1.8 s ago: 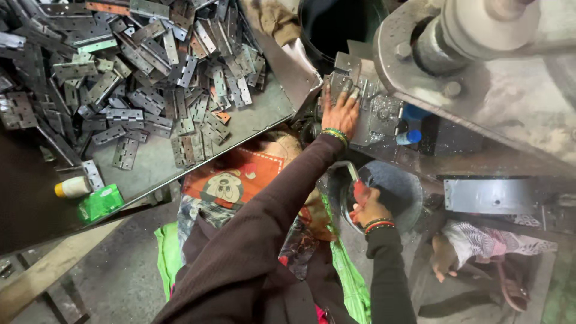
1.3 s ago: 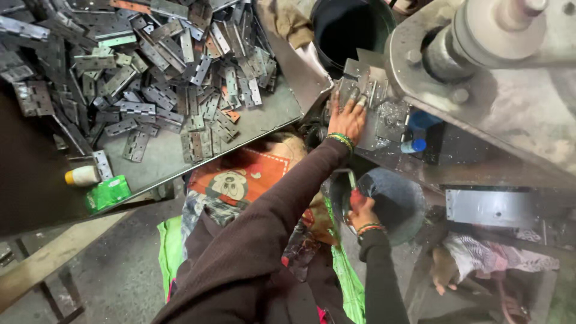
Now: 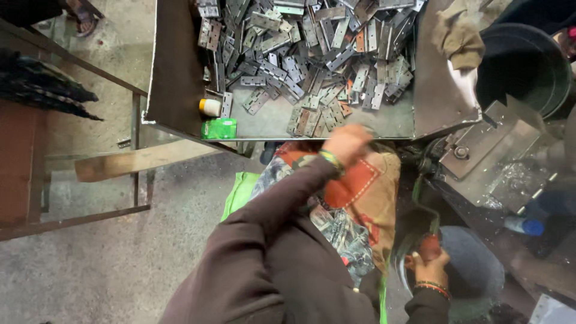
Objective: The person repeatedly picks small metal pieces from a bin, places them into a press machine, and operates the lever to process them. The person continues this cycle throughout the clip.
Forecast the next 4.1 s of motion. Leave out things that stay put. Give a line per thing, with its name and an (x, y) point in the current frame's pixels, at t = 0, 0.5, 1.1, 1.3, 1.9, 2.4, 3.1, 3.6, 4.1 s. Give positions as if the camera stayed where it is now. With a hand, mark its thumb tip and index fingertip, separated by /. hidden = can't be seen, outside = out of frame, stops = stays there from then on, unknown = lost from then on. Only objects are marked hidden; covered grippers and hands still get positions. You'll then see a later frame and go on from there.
press lever with red handle: (430, 245) (432, 249) (433, 247) (432, 247) (428, 233) (432, 237) (437, 242) (427, 236) (423, 238)
small stack of metal hinges: (304, 121) (306, 118) (298, 118) (292, 121) (476, 162) (480, 149) (484, 151) stops
left hand: (365, 148)/(371, 138) (302, 124)/(303, 107) (299, 126)/(298, 104) (292, 123)/(290, 112) (446, 174)/(476, 166) (472, 176)/(483, 164) (474, 180)/(487, 167) (476, 177)/(487, 164) (475, 176)/(485, 163)
right hand: (416, 256)/(442, 252) (416, 255)/(441, 252) (416, 255)/(444, 253) (415, 256)/(442, 255) (414, 246)/(435, 242) (419, 244)/(437, 242) (423, 253)/(447, 250) (413, 246)/(440, 240) (407, 244)/(430, 237)

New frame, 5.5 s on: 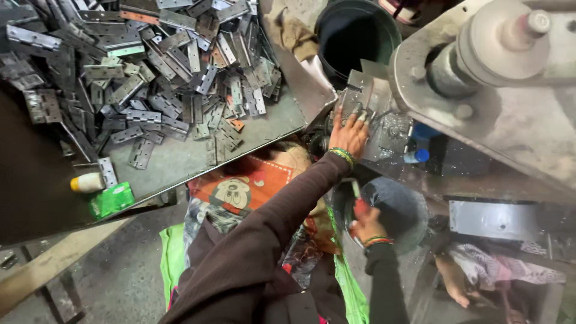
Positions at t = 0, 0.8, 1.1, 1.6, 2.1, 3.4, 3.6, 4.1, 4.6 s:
small stack of metal hinges: (356, 108) (356, 102) (351, 97) (351, 99) (357, 96) hidden hidden hidden hidden
left hand: (360, 133)/(364, 117) (366, 125)/(369, 111) (364, 121)/(369, 106) (362, 125)/(367, 110) (364, 119)/(369, 106) (361, 139)/(364, 121) (369, 154)/(372, 140) (363, 140)/(364, 127) (363, 136)/(368, 120)

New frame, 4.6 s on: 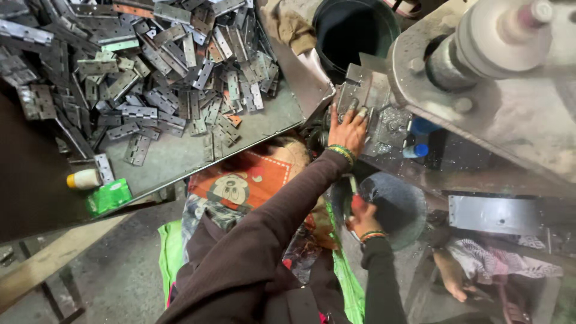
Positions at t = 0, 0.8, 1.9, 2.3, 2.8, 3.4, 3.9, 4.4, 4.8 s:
small stack of metal hinges: (226, 132) (226, 132) (226, 138) (235, 133) (230, 135) (226, 119) (359, 124) (360, 122) (362, 105)
left hand: (362, 131)/(367, 115) (361, 119)/(368, 104) (225, 144)/(235, 129) (235, 138)/(242, 133) (232, 135)/(237, 133) (232, 132)/(234, 132) (357, 142)/(370, 136) (367, 145)/(367, 129) (374, 128)/(374, 110)

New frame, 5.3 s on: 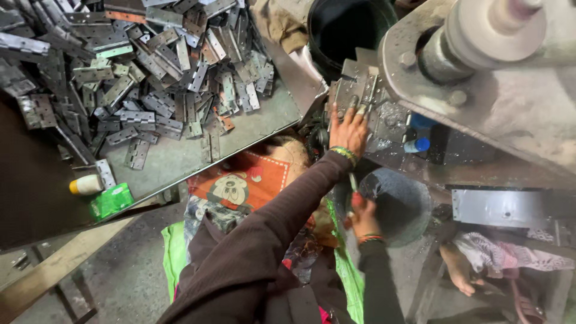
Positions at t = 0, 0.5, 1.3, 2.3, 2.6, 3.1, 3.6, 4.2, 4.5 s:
small stack of metal hinges: (353, 108) (348, 107) (346, 101) (349, 93) (353, 88) (355, 92) (356, 85) hidden hidden
left hand: (364, 129)/(364, 114) (362, 130)/(363, 116) (359, 126)/(362, 111) (360, 121)/(365, 103) (359, 119)/(365, 101) (362, 111)/(367, 96) (360, 106)/(369, 92) (367, 133)/(367, 106) (348, 154)/(356, 145)

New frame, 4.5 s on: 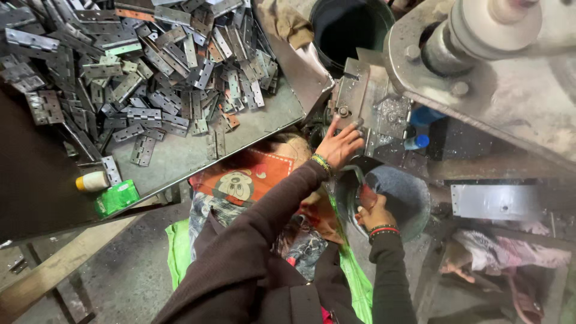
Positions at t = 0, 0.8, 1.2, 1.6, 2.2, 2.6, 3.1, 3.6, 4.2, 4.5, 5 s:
left hand: (354, 150)/(362, 141) (371, 141)/(371, 126) (359, 135)/(362, 120) (364, 136)/(368, 118) (364, 128)/(369, 110) (364, 126)/(367, 107) (357, 120)/(364, 104) (358, 115)/(365, 100) (355, 138)/(362, 126) (276, 155)/(279, 144) (219, 143)/(206, 130)
right hand: (362, 208)/(378, 198) (361, 211)/(375, 203) (364, 206)/(382, 198) (346, 209)/(366, 196) (354, 210)/(371, 199) (357, 211)/(375, 199) (360, 214)/(377, 199) (358, 213)/(372, 203) (353, 209)/(371, 198) (359, 216)/(378, 203) (356, 215)/(375, 204)

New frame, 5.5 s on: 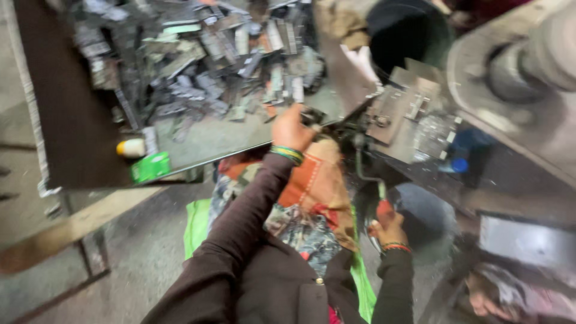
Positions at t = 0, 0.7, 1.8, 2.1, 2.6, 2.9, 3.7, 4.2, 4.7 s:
press lever with red handle: (384, 210) (387, 210) (382, 204) (390, 206) (389, 207) (387, 206) (380, 209) (406, 201) (402, 205)
small stack of metal hinges: (311, 117) (393, 122) (396, 94) (398, 98) (400, 94) (412, 91) (404, 90) hidden hidden
left hand: (316, 130)/(305, 116) (398, 151)/(405, 130) (405, 123)/(411, 110) (404, 124)/(412, 110) (404, 119)/(412, 106) (410, 112)/(419, 97) (408, 112)/(417, 98) (396, 153)/(409, 147) (417, 146)/(423, 135)
right hand: (374, 222)/(395, 214) (377, 219)/(395, 212) (371, 217)/(390, 207) (382, 223)/(398, 214) (381, 222)/(393, 214) (375, 219)/(393, 207) (374, 217)/(392, 209) (396, 214)/(412, 210) (394, 216)/(409, 212)

